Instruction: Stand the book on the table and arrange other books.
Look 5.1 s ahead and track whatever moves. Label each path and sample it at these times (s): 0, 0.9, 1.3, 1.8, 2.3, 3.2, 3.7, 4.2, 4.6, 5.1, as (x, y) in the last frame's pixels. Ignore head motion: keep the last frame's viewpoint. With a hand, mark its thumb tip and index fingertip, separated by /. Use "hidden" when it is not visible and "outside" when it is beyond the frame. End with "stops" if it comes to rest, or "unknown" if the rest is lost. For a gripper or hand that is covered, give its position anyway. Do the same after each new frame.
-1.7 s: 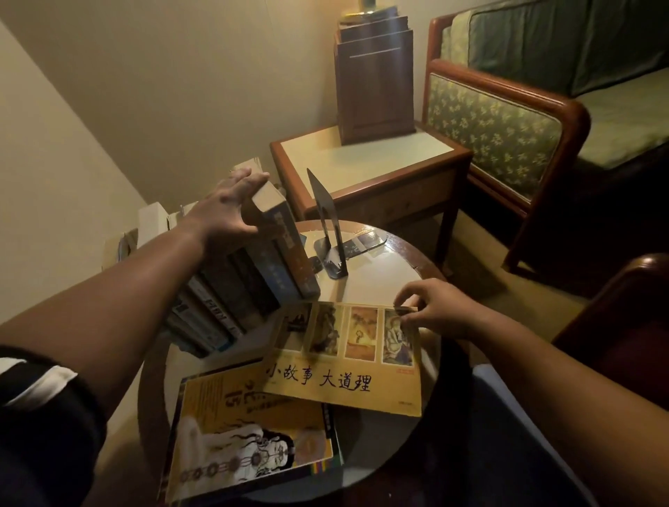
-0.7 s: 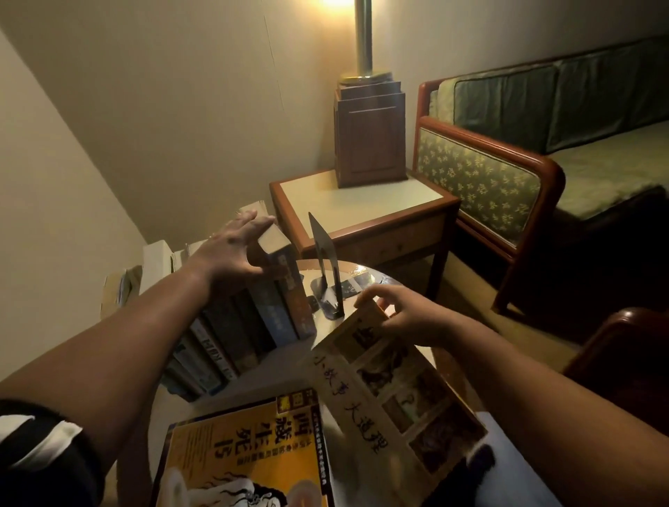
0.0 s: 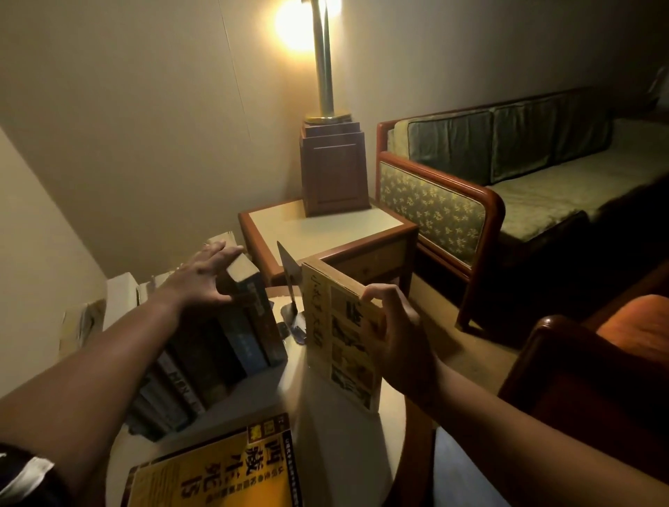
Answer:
yellow book with four picture panels: (341, 337) (307, 313) (267, 288) (261, 285) (257, 294) (267, 293) (268, 290) (268, 292) (270, 294) (272, 295)
orange and black book with a white figure: (214, 479) (214, 479) (214, 479) (214, 479) (214, 479) (214, 479) (214, 479) (214, 479) (214, 479) (246, 471)
left hand: (234, 300)/(235, 242) (245, 303)/(240, 244) (238, 298)/(238, 243) (239, 296)/(237, 241) (238, 300)/(244, 244) (253, 291)/(251, 244) (257, 286)/(253, 244) (264, 282)/(256, 248) stops
right hand: (357, 313)/(362, 295) (311, 295)/(287, 265) (260, 255)/(245, 242) (265, 262)/(252, 260) (268, 310)/(270, 305) (270, 288)/(260, 292) unknown

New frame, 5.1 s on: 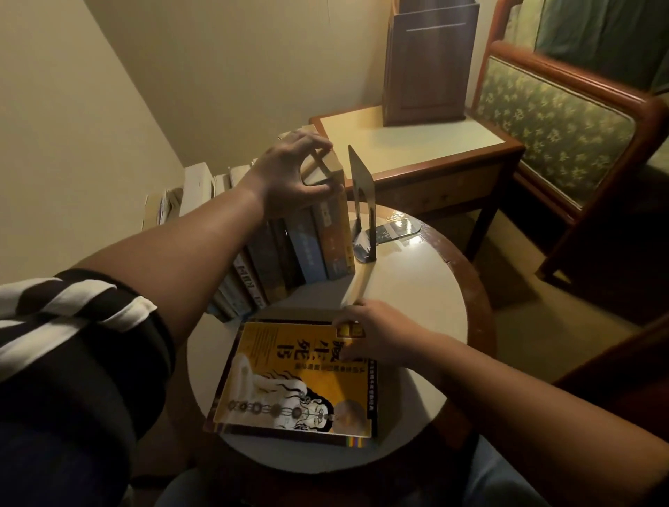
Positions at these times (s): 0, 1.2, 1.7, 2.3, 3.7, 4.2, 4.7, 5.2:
yellow book with four picture panels: (340, 204) (345, 198) (331, 199) (333, 198) (331, 201) (329, 193) (328, 199) (325, 206)
orange and black book with a white figure: (297, 381) (392, 357) (401, 361) (433, 274) (396, 252) (373, 217) (350, 195) (344, 205)
left hand: (338, 186)/(330, 144) (341, 186)/(335, 143) (326, 190)/(320, 148) (323, 190)/(318, 150) (325, 189)/(321, 149) (322, 187)/(320, 149) (329, 185)/(318, 144) (327, 185)/(313, 139)
right hand: (340, 353)/(332, 321) (356, 318)/(342, 282) (363, 290)/(353, 272) (444, 196)/(445, 183) (394, 191)/(365, 162) (367, 146)/(351, 133) (331, 139)/(327, 125) (309, 130)/(306, 147)

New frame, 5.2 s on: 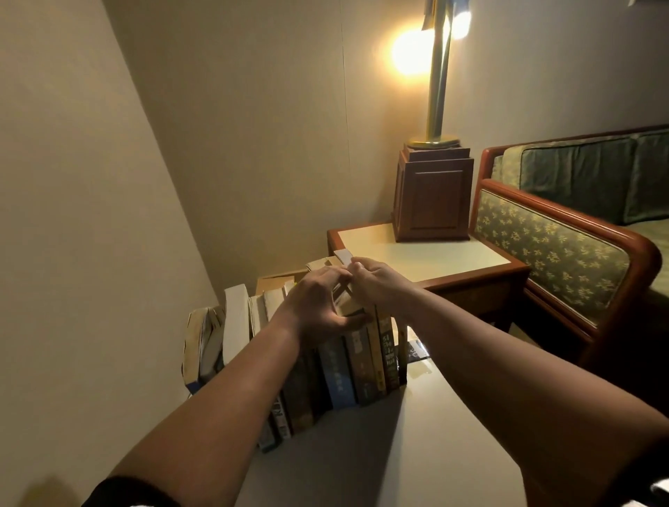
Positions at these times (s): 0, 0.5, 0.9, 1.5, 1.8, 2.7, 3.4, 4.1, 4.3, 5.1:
yellow book with four picture panels: (373, 340) (373, 326) (353, 266) (374, 332) (368, 310) stops
orange and black book with a white figure: (385, 335) (385, 319) (388, 320) (381, 324) (378, 316) (377, 306) (379, 300) stops
left hand: (372, 317)/(355, 270) (366, 324)/(353, 272) (388, 313)/(382, 265) (383, 301)/(372, 266) (362, 323)/(365, 271) (313, 345)/(300, 293) (265, 389)/(259, 313) (243, 373)/(230, 299) (233, 398)/(217, 312) (235, 399)/(215, 319)
right hand: (350, 263)/(344, 275) (382, 316)/(365, 308) (362, 346)/(369, 316) (361, 351)/(361, 345) (355, 372)/(366, 349) (343, 365)/(379, 336) (276, 369)/(265, 306) (264, 380)/(261, 310) (261, 377)/(259, 306) (275, 389)/(269, 314)

